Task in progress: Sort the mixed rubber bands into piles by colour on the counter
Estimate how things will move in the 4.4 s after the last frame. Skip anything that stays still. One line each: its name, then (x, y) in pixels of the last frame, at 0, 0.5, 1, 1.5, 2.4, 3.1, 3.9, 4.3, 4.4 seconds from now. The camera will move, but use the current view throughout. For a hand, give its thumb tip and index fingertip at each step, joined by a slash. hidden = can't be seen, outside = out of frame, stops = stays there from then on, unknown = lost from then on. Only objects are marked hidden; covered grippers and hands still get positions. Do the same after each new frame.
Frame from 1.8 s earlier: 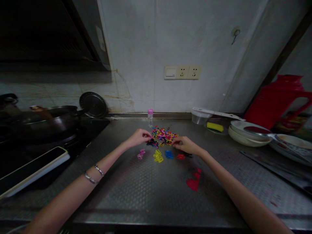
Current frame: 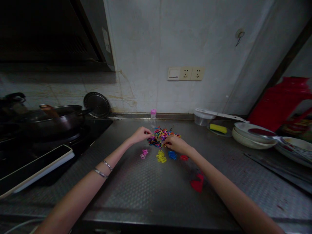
left hand: (152, 136)/(153, 136) (148, 133)/(149, 134) (152, 139)/(155, 137) (153, 141)/(154, 141) (155, 135)/(156, 135) (159, 145)/(160, 145) (159, 149)/(160, 149) (161, 143)/(162, 143) (162, 143)/(163, 143)
right hand: (167, 145)/(163, 145) (166, 145)/(163, 145) (165, 148)/(160, 148) (167, 146)/(162, 146) (164, 142)/(161, 137) (170, 142)/(168, 142) (167, 144)/(166, 145) (181, 140)/(179, 141) (183, 141)/(181, 142)

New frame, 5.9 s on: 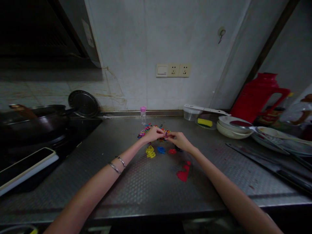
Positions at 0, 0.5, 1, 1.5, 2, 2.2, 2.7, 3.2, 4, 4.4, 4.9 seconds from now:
black rubber band: (164, 135) (168, 134) (172, 141) hidden hidden hidden hidden hidden hidden hidden hidden
red rubber band: (166, 138) (173, 133) (176, 139) (172, 147) (172, 151) hidden hidden hidden hidden hidden hidden
yellow rubber band: hidden hidden hidden hidden hidden hidden (154, 136) (150, 146) hidden hidden hidden
left hand: (165, 135)/(166, 136) (167, 135)/(168, 136) (170, 140)/(172, 141) (152, 134)/(153, 136) (154, 141)/(153, 142) (153, 142)/(154, 143) (153, 137)/(153, 139) (148, 147)/(150, 147) (137, 136)/(138, 138) (139, 137)/(140, 138) (141, 139)/(143, 138)
right hand: (166, 139)/(165, 138) (174, 134)/(173, 135) (178, 139)/(176, 141) (176, 147)/(172, 149) (174, 146)/(171, 149) (169, 148)/(165, 146) (169, 147)/(163, 143) (171, 146)/(167, 145) (150, 145)/(148, 143) (154, 139)/(149, 139) (154, 134)/(151, 132)

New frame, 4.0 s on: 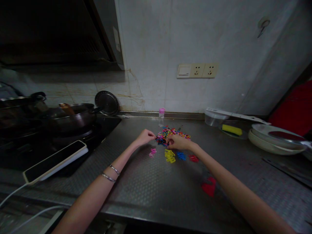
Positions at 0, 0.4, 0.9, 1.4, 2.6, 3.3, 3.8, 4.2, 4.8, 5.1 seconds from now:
black rubber band: hidden hidden (170, 133) (171, 132) (194, 141) hidden hidden hidden hidden hidden
left hand: (155, 138)/(156, 139) (157, 138)/(158, 139) (160, 140)/(161, 140) (158, 140)/(159, 140) (170, 147)/(172, 147) (170, 141)/(171, 144) (166, 138)/(167, 139) (163, 137)/(164, 137) (165, 129)/(165, 130) (157, 138)/(158, 139)
right hand: (169, 148)/(167, 146) (173, 143)/(168, 141) (173, 137)/(169, 134) (173, 136)/(169, 131) (198, 143)/(193, 142) (194, 142)/(190, 143) (192, 143)/(188, 143) (184, 146)/(182, 146) stops

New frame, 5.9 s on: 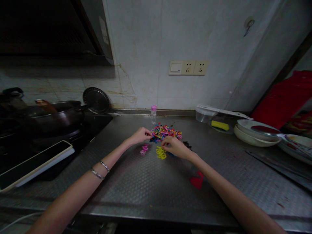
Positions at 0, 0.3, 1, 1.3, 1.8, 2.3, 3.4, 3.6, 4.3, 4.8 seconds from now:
pink rubber band: hidden hidden (156, 137) (149, 140) (146, 145) (146, 145) hidden hidden hidden hidden
black rubber band: hidden hidden hidden hidden hidden (171, 135) (183, 141) hidden hidden hidden
black rubber band: hidden hidden hidden hidden hidden hidden hidden (170, 142) (183, 139) hidden
left hand: (152, 138)/(153, 138) (157, 141)/(158, 142) (157, 138)/(157, 140) (149, 140)/(149, 141) (145, 144)/(145, 145) (145, 139)/(142, 143) (165, 142)/(165, 143) (170, 144)/(168, 143) (182, 138)/(182, 139) (182, 136)/(183, 137)
right hand: (164, 147)/(162, 147) (169, 141)/(166, 142) (177, 137)/(175, 138) (175, 140)/(171, 139) (164, 142)/(159, 136) (174, 138)/(168, 133) (187, 141)/(183, 141) (190, 140)/(185, 141) (194, 138)/(189, 137) (193, 138)/(189, 137)

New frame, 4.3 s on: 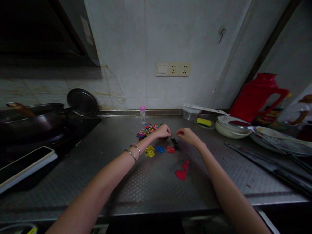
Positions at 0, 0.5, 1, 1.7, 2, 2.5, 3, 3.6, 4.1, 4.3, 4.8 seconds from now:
pink rubber band: hidden hidden hidden hidden (166, 130) (136, 141) (135, 145) hidden hidden hidden hidden
black rubber band: hidden hidden hidden hidden hidden hidden hidden (140, 133) (170, 133) (173, 138) (173, 140)
left hand: (169, 136)/(170, 137) (170, 134)/(170, 135) (139, 127)/(140, 129) (137, 133)/(138, 134) (136, 133)/(138, 134) (136, 135)/(136, 137) (137, 138)/(140, 137) (140, 134)/(141, 134) (168, 133)/(169, 133) (172, 137)/(173, 137) (156, 130)/(156, 131)
right hand: (180, 135)/(176, 135) (180, 135)/(177, 134) (173, 133)/(169, 132) (174, 131)/(171, 126) (167, 131)/(163, 125) (137, 142)/(131, 136) (151, 130)/(146, 125) (165, 127)/(162, 125) (175, 127)/(173, 125) (176, 128)/(174, 126) (171, 133)/(169, 132)

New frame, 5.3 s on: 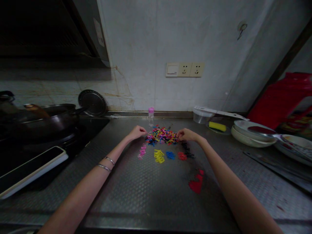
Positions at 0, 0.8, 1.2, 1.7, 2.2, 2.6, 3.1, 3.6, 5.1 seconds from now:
pink rubber band: (177, 136) (143, 142) (144, 148) hidden hidden hidden hidden hidden hidden
black rubber band: hidden hidden (170, 134) (182, 144) hidden hidden hidden hidden hidden
pink rubber band: hidden hidden hidden (148, 135) (146, 137) (143, 145) (143, 148) hidden hidden
pink rubber band: hidden hidden hidden hidden hidden (163, 138) (164, 140) (143, 146) (143, 147)
left hand: (146, 133)/(147, 134) (144, 131)/(145, 131) (146, 134)/(147, 134) (149, 135)/(150, 136) (146, 137)/(147, 137) (142, 146)/(144, 146) (139, 143)/(141, 144) (136, 138)/(137, 139) (144, 138)/(145, 138)
right hand: (181, 139)/(177, 139) (147, 144)/(141, 142) (172, 137)/(168, 135) (187, 144)/(182, 143) (181, 143)/(177, 143) (166, 143)/(163, 142) (165, 141)/(164, 142) (146, 145)/(143, 147) (162, 143)/(161, 143)

